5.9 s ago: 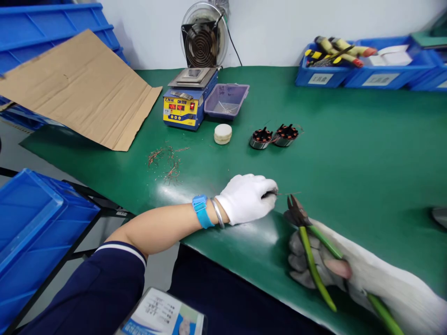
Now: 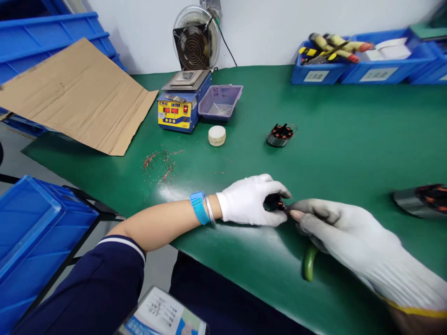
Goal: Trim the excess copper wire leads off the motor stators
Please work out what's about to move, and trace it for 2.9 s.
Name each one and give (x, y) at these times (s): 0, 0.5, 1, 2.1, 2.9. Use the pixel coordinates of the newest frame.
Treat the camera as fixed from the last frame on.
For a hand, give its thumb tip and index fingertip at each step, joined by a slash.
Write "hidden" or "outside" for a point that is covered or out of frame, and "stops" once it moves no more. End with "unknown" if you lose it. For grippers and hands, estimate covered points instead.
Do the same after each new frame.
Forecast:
black copper-wound motor stator: (275, 202) (276, 208) (275, 209) (302, 222) (280, 210)
left hand: (283, 216)/(288, 199) (281, 216)/(281, 212) (281, 216)/(278, 212) (305, 245)/(271, 221) (295, 239)/(300, 200)
right hand: (292, 214)/(289, 218) (300, 208)/(302, 218) unknown

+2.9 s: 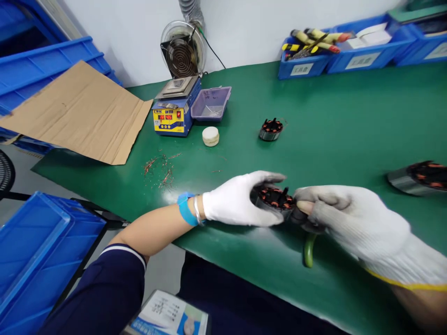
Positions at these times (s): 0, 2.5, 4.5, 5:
green-handled cutting pliers: (310, 241) (295, 225) (296, 230) (296, 230)
black copper-wound motor stator: (272, 201) (240, 191) hidden hidden
left hand: (287, 226)/(290, 189) (257, 162)/(252, 168) (272, 136)/(262, 122) (272, 134)/(262, 122)
right hand: (285, 202)/(295, 213) (296, 234)/(293, 215) unknown

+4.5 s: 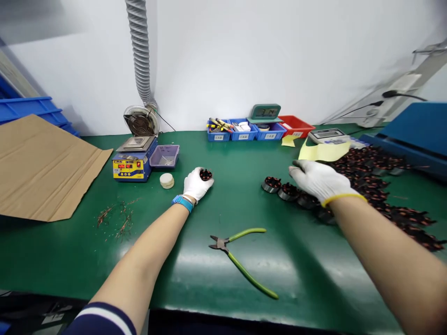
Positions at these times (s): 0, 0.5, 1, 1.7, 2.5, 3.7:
black copper-wound motor stator: (205, 176) (205, 175) (205, 175) (205, 176) (207, 176) (169, 177)
black copper-wound motor stator: (271, 185) (271, 185) (271, 185) (259, 187) hidden hidden
left hand: (211, 180)/(204, 171) (211, 179)/(204, 171) (211, 179)/(204, 171) (212, 180)/(205, 172) (212, 181)/(205, 173) (181, 176)/(166, 168)

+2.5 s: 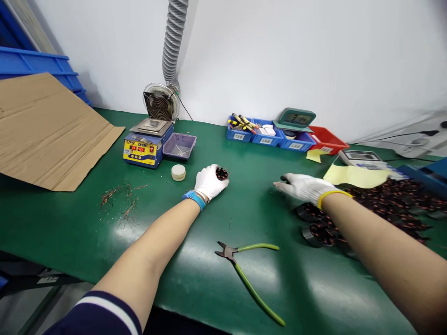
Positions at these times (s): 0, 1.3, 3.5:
black copper-wound motor stator: (221, 174) (185, 169) (225, 234)
left hand: (226, 181)/(219, 171) (197, 170)/(183, 159) (230, 258)/(220, 200)

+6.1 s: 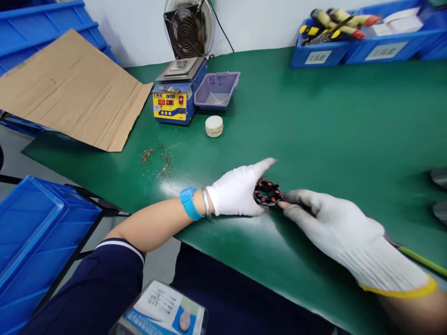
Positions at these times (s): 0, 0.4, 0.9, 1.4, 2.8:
black copper-wound motor stator: (267, 194) (267, 196) (267, 201) (268, 201) (280, 198)
left hand: (267, 205)/(274, 160) (275, 208)/(284, 190) (276, 206)/(276, 204) (276, 206)/(272, 204) (295, 200)/(287, 191)

